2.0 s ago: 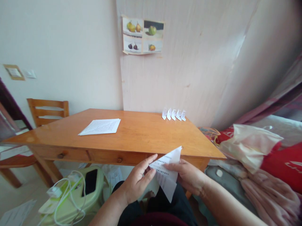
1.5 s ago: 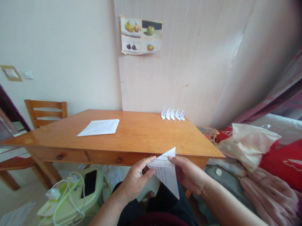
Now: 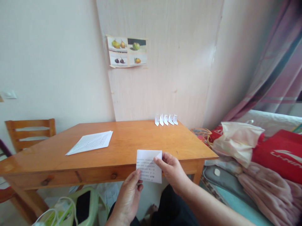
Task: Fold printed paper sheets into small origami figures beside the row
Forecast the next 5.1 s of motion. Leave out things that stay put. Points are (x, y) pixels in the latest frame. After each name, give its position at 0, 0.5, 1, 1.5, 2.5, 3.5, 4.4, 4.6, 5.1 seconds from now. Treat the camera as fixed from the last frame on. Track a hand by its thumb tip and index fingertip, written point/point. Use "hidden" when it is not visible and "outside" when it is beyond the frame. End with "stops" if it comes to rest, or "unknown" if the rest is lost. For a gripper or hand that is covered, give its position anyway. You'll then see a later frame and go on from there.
folded printed paper sheet: (149, 166) (153, 168) (156, 167) (158, 166) (156, 151) (154, 153) (153, 153) (154, 152) (156, 148)
left hand: (140, 171)/(141, 172) (147, 176)/(148, 175) (151, 177)/(153, 174) (151, 177)/(153, 178) (139, 148)/(140, 145) (151, 151)/(154, 152) stops
right hand: (155, 158)/(154, 159) (158, 156)/(158, 160) (161, 154)/(161, 160) (162, 153)/(163, 158) (168, 147)/(169, 152) (152, 147)/(151, 148) (153, 150)/(151, 145) (154, 150)/(151, 146) (155, 158)/(150, 153)

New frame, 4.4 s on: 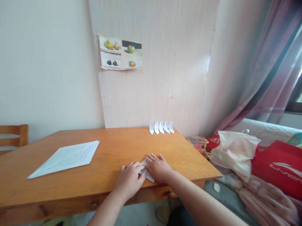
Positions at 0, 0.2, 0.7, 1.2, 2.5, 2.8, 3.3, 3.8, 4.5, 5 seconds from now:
folded printed paper sheet: (147, 171) (148, 169) (151, 165) (150, 167) (147, 172) (147, 170) (150, 169) (151, 170) stops
left hand: (144, 172)/(147, 170) (145, 171)/(148, 171) (143, 172)/(148, 171) (137, 165)/(142, 163) (142, 170)/(144, 169) (144, 171)/(144, 169) (143, 172)/(145, 167) (140, 171)/(145, 171) (138, 172)/(143, 168) (139, 179)/(147, 177)
right hand: (147, 166)/(145, 159) (147, 166)/(145, 160) (149, 180)/(143, 172) (148, 192)/(144, 176) (146, 168)/(143, 166) (146, 168)/(143, 162) (164, 169)/(157, 165) (162, 182)/(158, 174) (158, 180)/(155, 171) (160, 179)/(154, 173)

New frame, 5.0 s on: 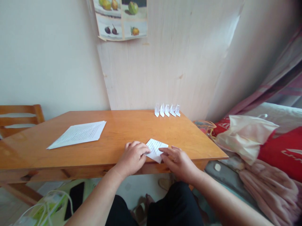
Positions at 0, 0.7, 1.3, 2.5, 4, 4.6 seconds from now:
left hand: (144, 155)/(151, 154) (144, 152)/(149, 150) (144, 151)/(149, 151) (145, 156)/(148, 153) (143, 159)/(147, 160) (142, 163)/(148, 161)
right hand: (164, 156)/(158, 151) (169, 151)/(163, 146) (167, 148)/(162, 144) (163, 151)/(157, 150) (155, 145)/(157, 147) (156, 145)/(158, 148)

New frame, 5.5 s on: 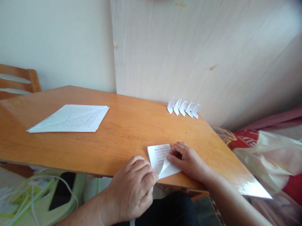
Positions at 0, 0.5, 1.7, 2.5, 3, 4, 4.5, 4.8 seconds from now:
left hand: (152, 186)/(159, 182) (149, 184)/(158, 181) (148, 183)/(155, 186) (149, 182)/(155, 185) (149, 183)/(154, 184) (151, 183)/(161, 180) (152, 184)/(161, 182) (154, 185)/(160, 182)
right hand: (171, 156)/(173, 158) (171, 157)/(173, 158) (175, 170)/(166, 163) (166, 171)/(166, 176) (165, 168)/(164, 169) (165, 169)/(164, 168) (167, 168)/(167, 166) (166, 168)/(166, 165)

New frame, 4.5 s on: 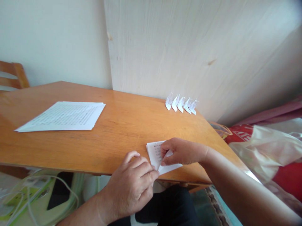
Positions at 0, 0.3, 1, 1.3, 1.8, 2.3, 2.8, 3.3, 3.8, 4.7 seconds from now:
left hand: (152, 180)/(161, 178) (154, 181)/(160, 178) (154, 182)/(164, 173) (154, 184)/(165, 174) (154, 184)/(164, 173) (152, 184)/(164, 173) (152, 184)/(164, 173) (154, 185)/(165, 174) (155, 185)/(166, 173) (157, 186)/(165, 177)
right hand: (167, 164)/(166, 162) (166, 163)/(165, 161) (166, 162)/(165, 157) (170, 156)/(169, 151) (170, 155)/(170, 150) (170, 153)/(170, 150) (169, 154)/(171, 152) (170, 153)/(170, 154) (170, 153)/(169, 154) (171, 154)/(167, 155)

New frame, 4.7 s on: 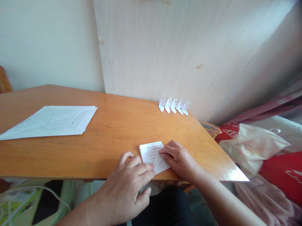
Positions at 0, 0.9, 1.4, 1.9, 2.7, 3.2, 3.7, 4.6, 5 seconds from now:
folded printed paper sheet: (154, 157) (158, 159) (161, 159) (160, 159) (160, 157) stops
left hand: (149, 188)/(157, 178) (155, 165)/(160, 166) (153, 165)/(160, 165) (153, 165)/(161, 166) (152, 165)/(159, 167) (153, 165)/(158, 167) (151, 166)/(160, 166) stops
right hand: (164, 155)/(160, 156) (163, 154)/(162, 157) (168, 149)/(163, 148) (166, 150)/(164, 147) (169, 152)/(164, 145) (169, 152)/(164, 146) (165, 158)/(163, 161) (166, 155)/(169, 158) (164, 157)/(167, 160)

